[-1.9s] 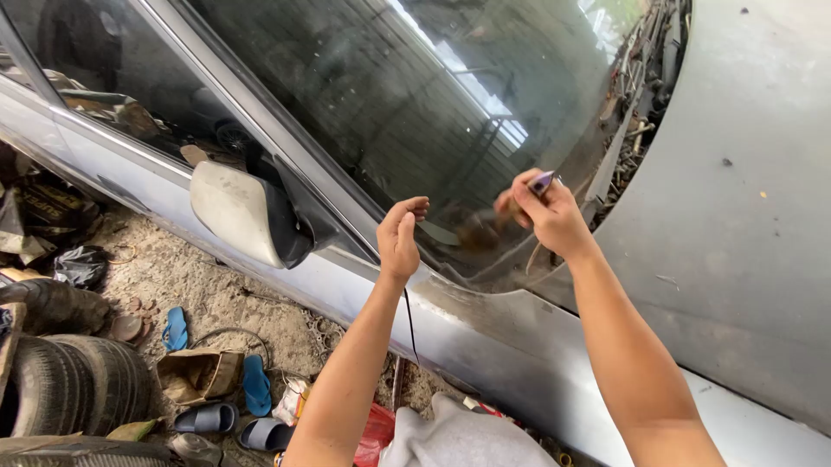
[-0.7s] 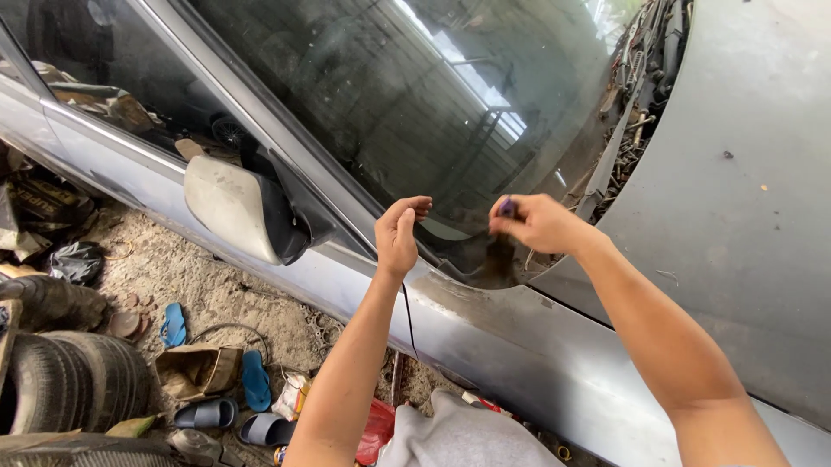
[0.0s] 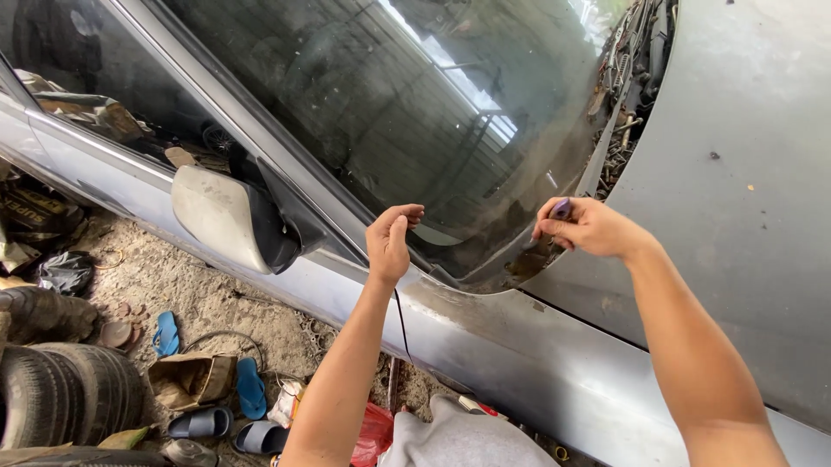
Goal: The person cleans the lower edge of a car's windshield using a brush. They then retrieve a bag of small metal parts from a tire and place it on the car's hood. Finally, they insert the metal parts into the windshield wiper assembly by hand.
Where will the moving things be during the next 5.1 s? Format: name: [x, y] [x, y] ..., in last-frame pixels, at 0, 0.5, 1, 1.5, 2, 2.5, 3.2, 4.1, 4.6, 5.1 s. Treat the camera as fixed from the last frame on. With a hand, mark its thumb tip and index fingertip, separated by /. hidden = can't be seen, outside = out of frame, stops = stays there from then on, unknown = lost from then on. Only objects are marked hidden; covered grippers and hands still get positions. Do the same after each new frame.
wooden paintbrush with purple handle tip: [544, 240] [562, 231] [522, 238] [476, 235] [451, 249] [434, 221] [434, 247] [508, 256] stops
left hand: [402, 216]/[422, 209] [402, 216]/[423, 209] [404, 213]/[423, 208] [395, 214]/[415, 203] [374, 216]/[388, 196] [361, 227]/[353, 199] [364, 228]/[358, 200] [422, 261]/[428, 240] [434, 246]/[440, 227] [433, 246]/[439, 227]
right hand: [537, 225]/[537, 228] [562, 206]/[563, 214] [519, 231]/[522, 232] [481, 224]/[485, 223] [452, 244]/[456, 240] [439, 211]/[441, 217] [436, 242]/[442, 240] [508, 242]/[512, 239] [506, 249]/[510, 245] [505, 260]/[506, 256]

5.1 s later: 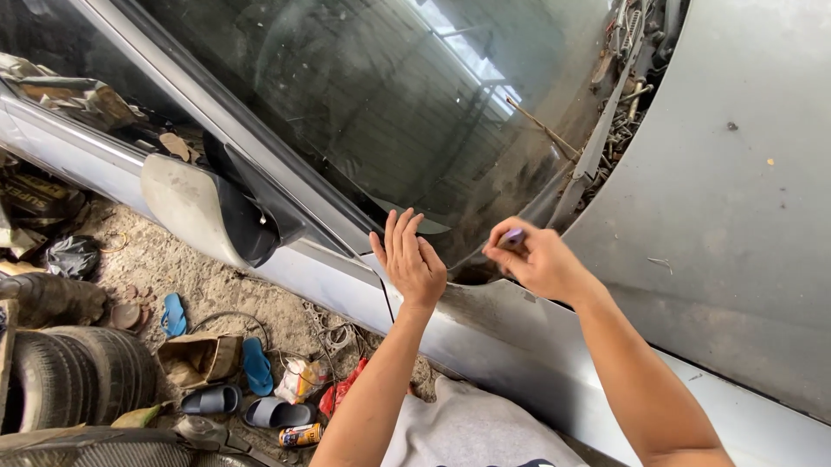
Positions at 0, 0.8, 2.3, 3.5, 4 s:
wooden paintbrush with purple handle tip: [495, 253] [533, 205] [485, 254] [470, 246] [492, 230]
left hand: [416, 238]/[422, 217] [415, 235]/[422, 215] [416, 233]/[423, 212] [429, 234]/[445, 228] [424, 245]/[442, 235]
right hand: [492, 255]/[493, 250] [532, 206]/[533, 209] [477, 260]/[480, 249] [465, 250]/[465, 243] [471, 247]/[474, 234]

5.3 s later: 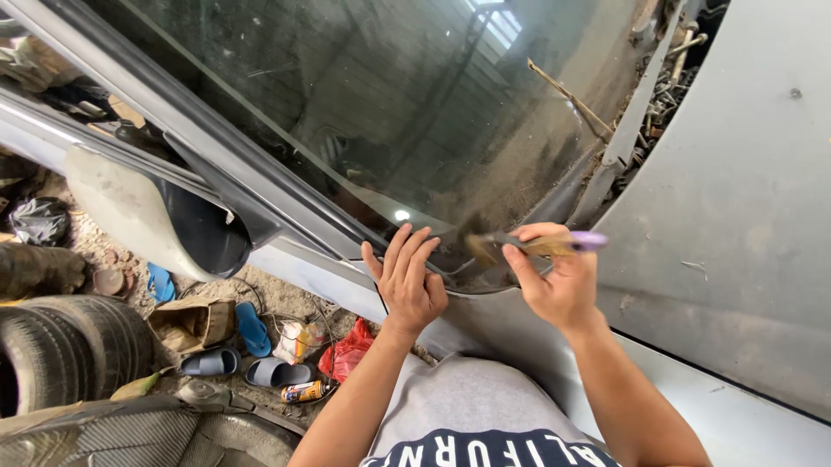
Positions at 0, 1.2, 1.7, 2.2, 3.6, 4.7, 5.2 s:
wooden paintbrush with purple handle tip: [532, 245] [510, 230] [545, 198] [591, 183] [501, 268] [499, 232] [511, 228]
left hand: [420, 267]/[440, 240] [421, 277]/[412, 235] [424, 278]/[414, 236] [425, 278]/[418, 237] stops
right hand: [507, 246]/[522, 245] [482, 231]/[489, 227] [523, 197]/[527, 192] [571, 180]/[576, 177] [492, 277]/[491, 270] [477, 240]/[476, 233] [491, 234]/[489, 231]

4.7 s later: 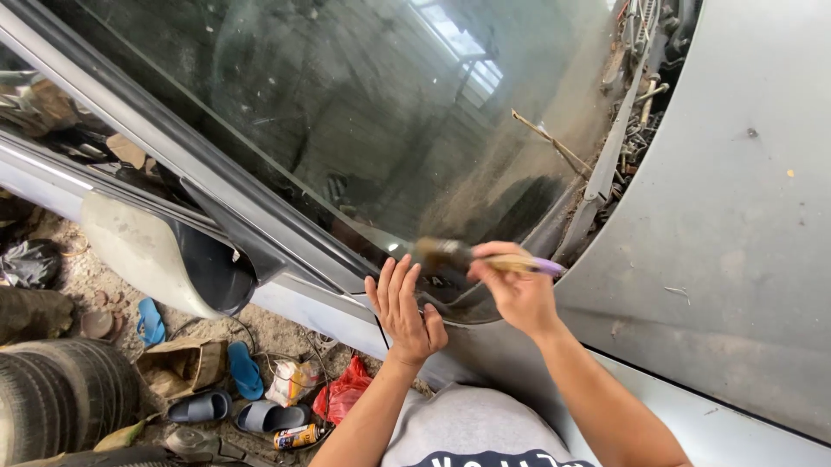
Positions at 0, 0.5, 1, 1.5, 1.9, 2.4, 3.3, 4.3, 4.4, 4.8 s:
wooden paintbrush with purple handle tip: [490, 259] [500, 255] [522, 247] [526, 245] [522, 240] [506, 257] [447, 238] [396, 230] [415, 200] [396, 176]
left hand: [426, 305]/[419, 266] [428, 303]/[420, 264] [429, 304]/[420, 264] [428, 306]/[418, 266] [426, 306]/[417, 267] [425, 308]/[414, 267] [403, 292]/[350, 248] [419, 301]/[332, 243] [414, 296]/[331, 242] [384, 265]/[298, 201]
right hand: [469, 268]/[468, 261] [482, 262]/[480, 259] [504, 248]/[505, 243] [515, 244]/[514, 239] [505, 241]/[505, 236] [494, 257]/[493, 253] [433, 238]/[434, 239] [388, 235]/[386, 235] [405, 197]/[406, 207] [382, 178]/[380, 183]

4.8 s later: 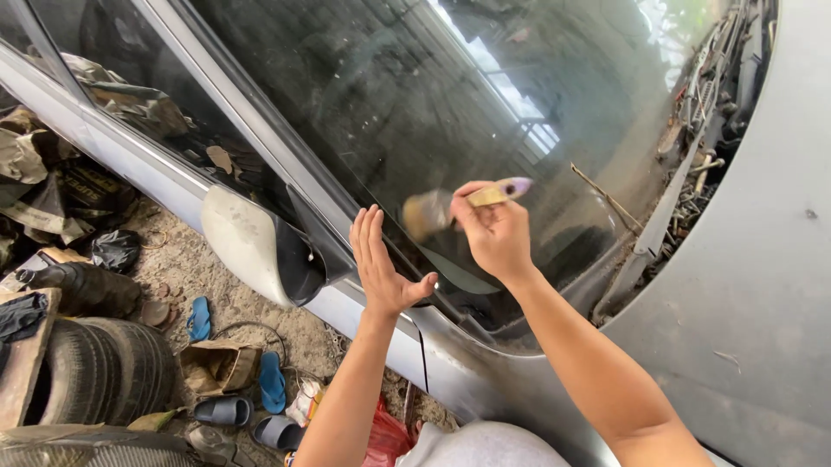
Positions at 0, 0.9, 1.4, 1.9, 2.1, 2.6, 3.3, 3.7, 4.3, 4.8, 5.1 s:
wooden paintbrush with purple handle tip: [466, 202] [490, 173] [512, 182] [575, 221] [572, 226] [531, 272] [593, 285] [541, 325] [549, 301] [525, 319] [539, 328]
left hand: [443, 277]/[380, 213] [451, 245]/[394, 169] [466, 276]/[433, 179] [466, 292]/[450, 193] [466, 304]/[461, 207] [476, 302]/[473, 218] [500, 352]/[503, 269] [501, 371]/[513, 273] [495, 379]/[515, 281] stops
right hand: [455, 202]/[452, 206] [475, 184]/[475, 174] [498, 179]/[499, 181] [560, 216]/[558, 218] [561, 224]/[557, 238] [519, 276]/[523, 269] [581, 281]/[584, 284] [540, 325]/[538, 317] [551, 295]/[552, 296] [511, 325]/[518, 318] [523, 332]/[530, 327]

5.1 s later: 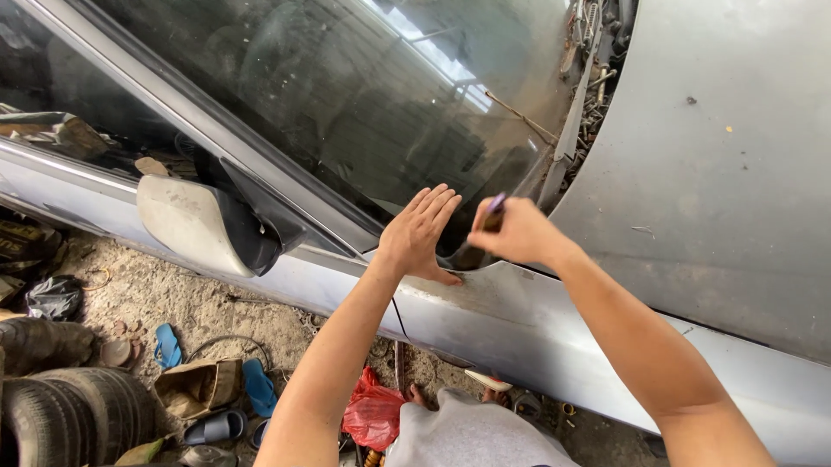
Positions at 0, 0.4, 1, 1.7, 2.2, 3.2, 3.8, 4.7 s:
wooden paintbrush with purple handle tip: [482, 232] [490, 229] [490, 237] [500, 233] [518, 193] [536, 191] [561, 134] [545, 138]
left hand: [454, 288]/[459, 198] [456, 287]/[460, 197] [461, 286]/[462, 199] [483, 285]/[469, 197] [493, 280]/[473, 194] [517, 266]/[487, 182] [519, 261]/[485, 179] [516, 255]/[480, 174]
right hand: [469, 238]/[474, 234] [476, 237]/[480, 230] [476, 240]/[483, 230] [490, 252]/[490, 243] [508, 200]/[511, 194] [511, 204]/[516, 200] [542, 136]/[549, 135] [540, 132]/[539, 137]

